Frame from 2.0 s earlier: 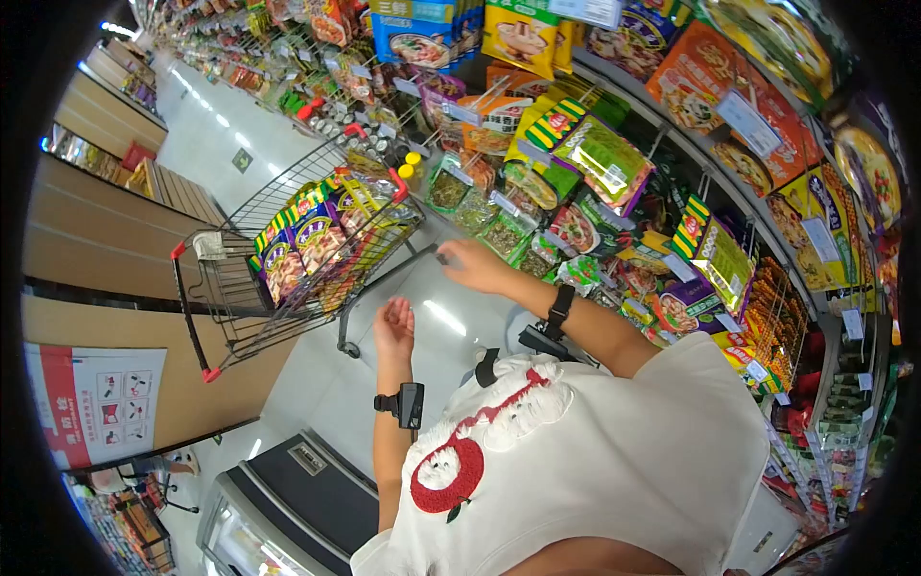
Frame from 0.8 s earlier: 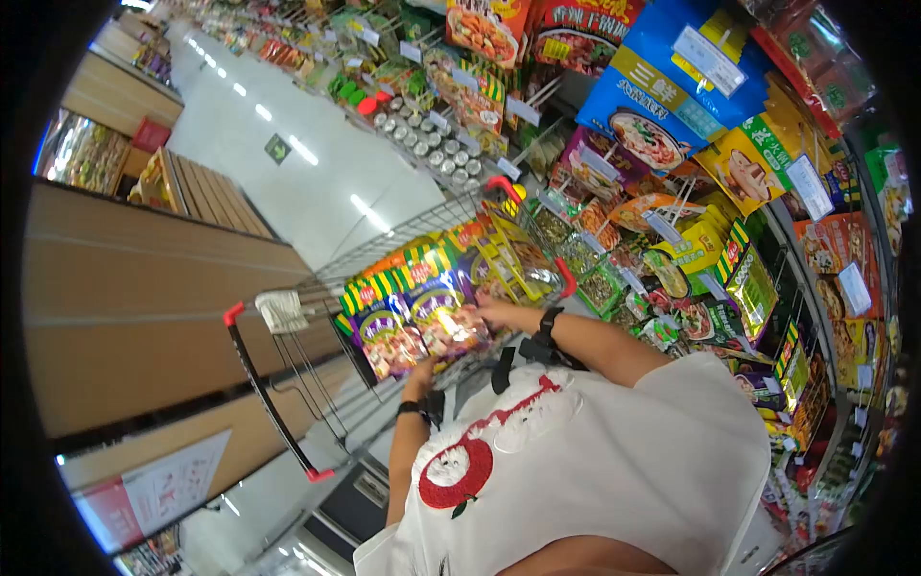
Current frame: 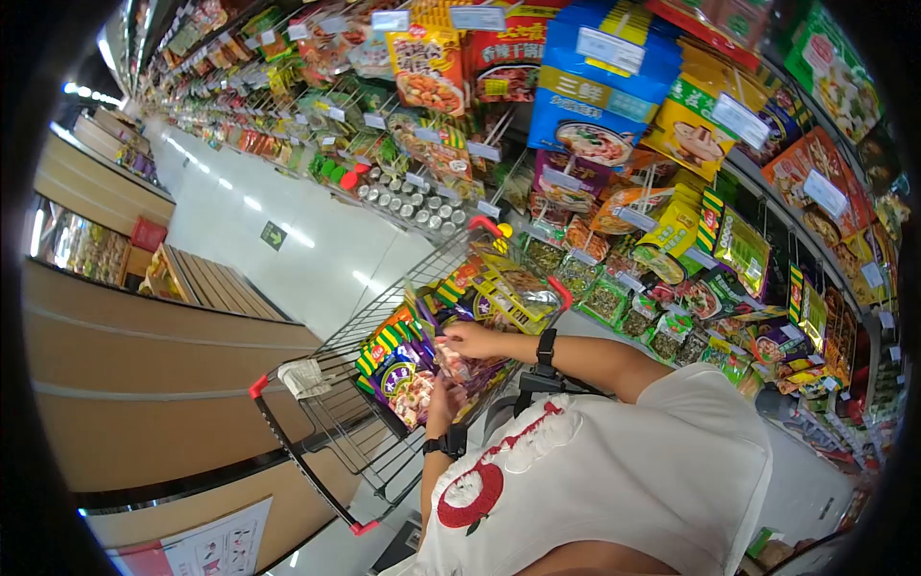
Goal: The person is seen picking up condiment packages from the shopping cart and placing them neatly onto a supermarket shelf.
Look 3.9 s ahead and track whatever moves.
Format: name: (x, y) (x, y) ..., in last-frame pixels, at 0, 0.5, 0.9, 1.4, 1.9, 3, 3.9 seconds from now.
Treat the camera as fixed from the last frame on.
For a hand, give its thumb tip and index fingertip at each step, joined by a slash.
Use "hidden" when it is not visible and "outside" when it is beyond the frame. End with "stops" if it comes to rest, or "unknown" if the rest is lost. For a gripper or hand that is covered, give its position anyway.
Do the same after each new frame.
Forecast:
purple seasoning packet with green-yellow striped top: (440, 346) (481, 328) (549, 350) (649, 398) (782, 352) (784, 338) (796, 382)
left hand: (441, 373)/(456, 379) (492, 340)/(520, 330) (568, 346)/(588, 340) (658, 377)/(676, 356) (755, 384)/(790, 373) (777, 406)/(781, 370) (794, 370)/(795, 355)
right hand: (447, 343)/(454, 342) (568, 362)/(579, 358) (635, 341)/(632, 330) (716, 422)/(708, 389) (788, 430)/(786, 396) (779, 430)/(787, 387) (804, 416)/(807, 394)

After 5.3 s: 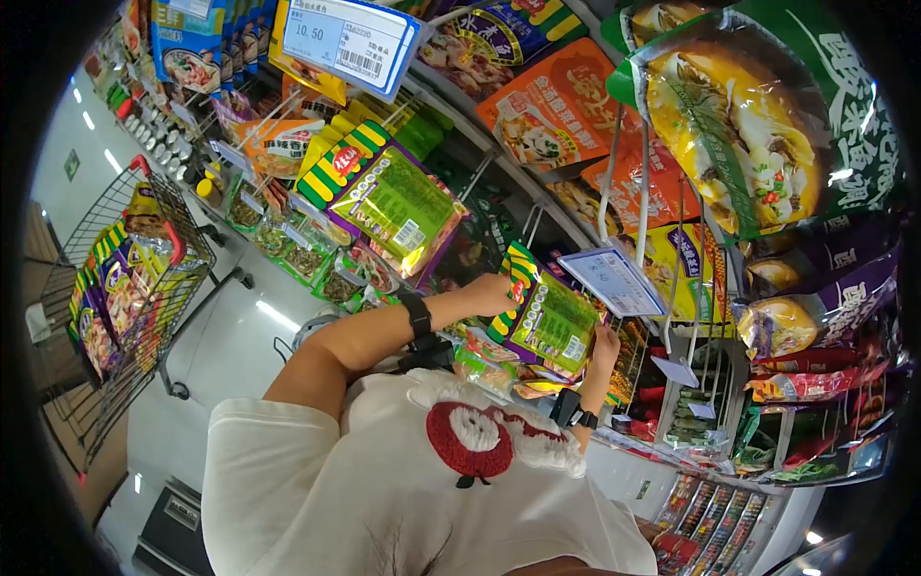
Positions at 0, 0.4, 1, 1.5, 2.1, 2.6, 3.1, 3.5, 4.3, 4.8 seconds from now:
purple seasoning packet with green-yellow striped top: (547, 314) (542, 312) (539, 311) (540, 312) (538, 311) (543, 320) (543, 320) (543, 320) (544, 315) (569, 325)
left hand: (513, 307)/(502, 300) (513, 305)/(502, 305) (501, 308)/(490, 305) (504, 305)/(493, 300) (493, 324)/(494, 311) (410, 354)/(414, 346) (369, 365)/(374, 356) (462, 344)/(463, 335) (520, 287)/(505, 281) (531, 291)/(523, 290)
right hand: (600, 324)/(595, 330) (594, 323)/(590, 323) (585, 324)/(592, 324) (587, 326)/(597, 327) (569, 341)/(585, 330) (496, 339)/(509, 323) (428, 360)/(442, 343) (553, 339)/(568, 330) (580, 327)/(584, 328) (596, 336)/(601, 344)

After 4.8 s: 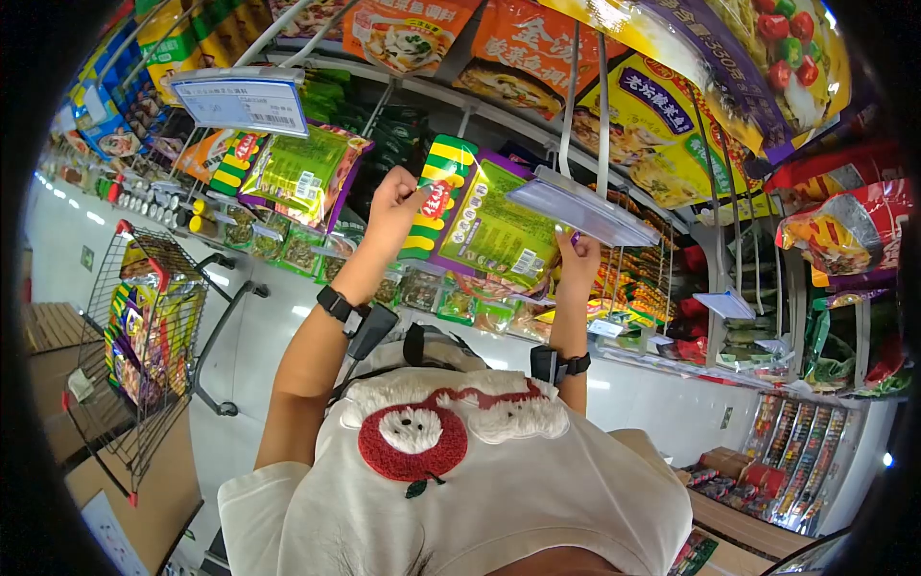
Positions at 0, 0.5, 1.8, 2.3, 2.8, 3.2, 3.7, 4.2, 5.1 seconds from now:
purple seasoning packet with green-yellow striped top: (291, 170) (291, 170) (296, 163) (278, 144) (235, 141) (237, 146) (241, 145) (264, 140) (287, 165)
left hand: (428, 193)/(412, 195) (420, 191)/(408, 192) (237, 157)/(227, 154) (208, 138)/(197, 138) (153, 147)/(150, 149) (146, 151)/(146, 151) (152, 149)/(147, 153) (183, 135)/(174, 140) (222, 166)/(215, 175)
right hand: (561, 233)/(573, 242) (572, 234)/(586, 235) (340, 179)/(357, 181) (355, 164)/(357, 168) (286, 187)/(324, 129) (302, 206)/(323, 152) (303, 205)/(322, 157) (332, 169)/(334, 158) (332, 170)/(355, 174)

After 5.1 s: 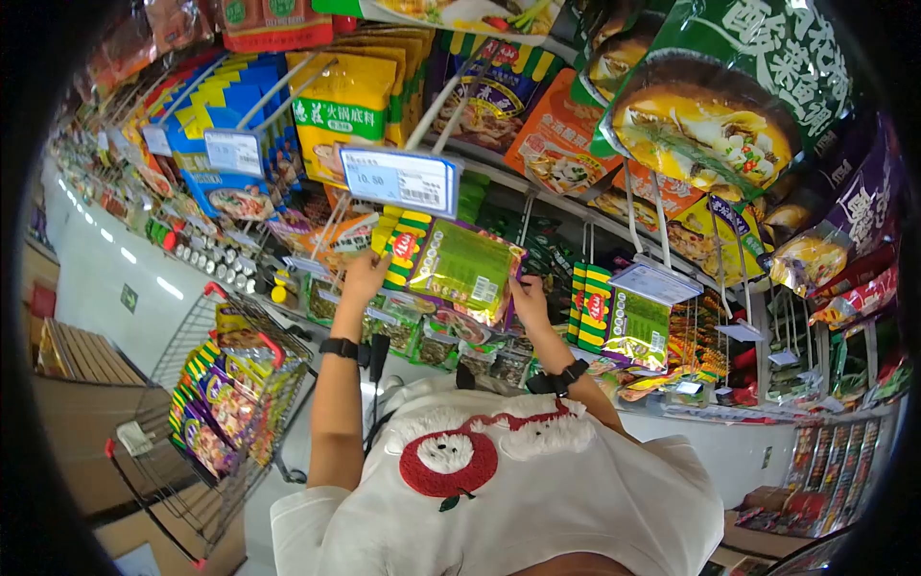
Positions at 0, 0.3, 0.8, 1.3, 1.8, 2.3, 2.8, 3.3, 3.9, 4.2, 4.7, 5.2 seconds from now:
purple seasoning packet with green-yellow striped top: (224, 393) (224, 393) (224, 393) (224, 393) (224, 393) (224, 393) (222, 393) (212, 387) (163, 379) (161, 389) (202, 413) (373, 446)
left hand: (389, 257)/(375, 265) (368, 257)/(362, 252) (368, 291)/(364, 280) (308, 404)/(294, 393) (209, 433)/(207, 429) (231, 416)/(239, 420) (250, 385)/(249, 394) (228, 381)/(229, 375) (150, 422)/(149, 412) (138, 432)/(140, 410) (175, 482)/(162, 446) (334, 532)/(320, 491)
right hand: (511, 277)/(522, 280) (513, 290)/(533, 282) (508, 351)/(519, 337) (438, 360)/(439, 352) (254, 406)/(253, 399) (233, 405)/(237, 392) (242, 392)/(244, 375) (227, 370)/(230, 384) (162, 384)/(168, 405) (154, 431)/(156, 452) (225, 457)/(220, 476) (390, 492)/(361, 501)

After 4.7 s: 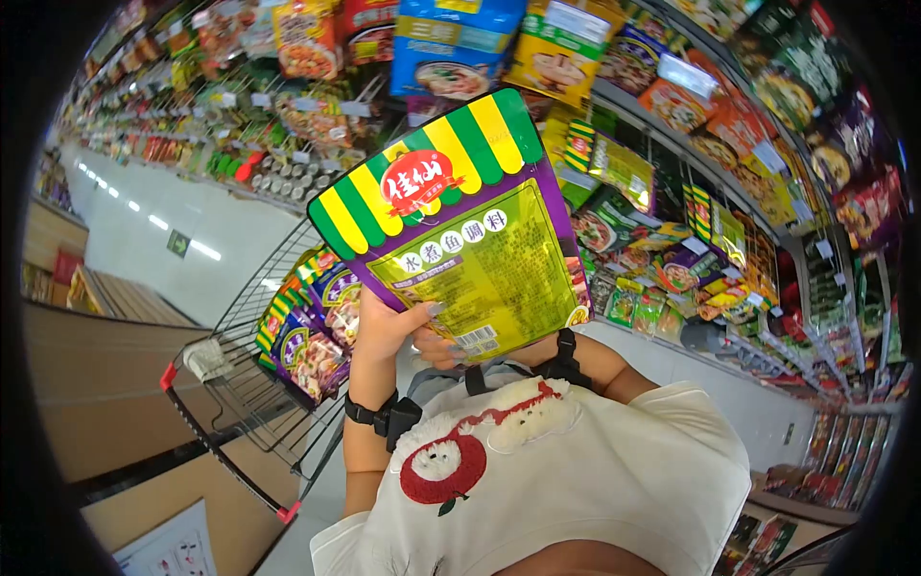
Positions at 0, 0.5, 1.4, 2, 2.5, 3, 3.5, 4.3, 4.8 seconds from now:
purple seasoning packet with green-yellow striped top: (455, 233) (621, 261) (694, 262) (716, 254) (729, 235) stops
left hand: (436, 303)/(418, 256) (639, 313)/(629, 270) (712, 238)/(713, 224) (713, 207)/(711, 218) (721, 206)/(718, 211) (714, 218)/(702, 193) (667, 250)/(663, 243) (376, 396)/(367, 392) (338, 325)/(330, 332)
right hand: (472, 288)/(451, 319) (632, 306)/(601, 326) (707, 288)/(692, 272) (742, 277)/(755, 264) (761, 244)/(768, 233) (758, 246)/(767, 235) (708, 239)/(712, 226) (407, 321)/(399, 301) (353, 280)/(358, 290)

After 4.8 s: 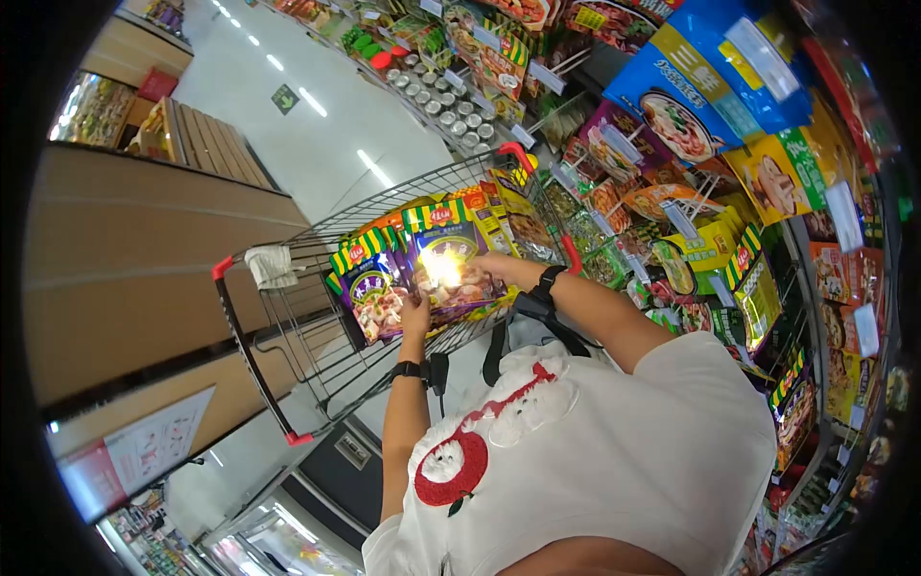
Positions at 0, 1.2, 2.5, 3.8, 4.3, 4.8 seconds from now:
purple seasoning packet with green-yellow striped top: (449, 262) (427, 292) (753, 474) (796, 407) stops
left hand: (426, 294)/(414, 291) (464, 337)/(467, 328) (744, 532)/(754, 516) (791, 398)/(785, 397) (785, 407)/(780, 394) (698, 419)/(694, 415)
right hand: (464, 263)/(463, 272) (457, 302)/(453, 322) (729, 493)/(718, 494) (805, 443)/(808, 437) (799, 450)/(802, 447) (725, 447)/(724, 444)

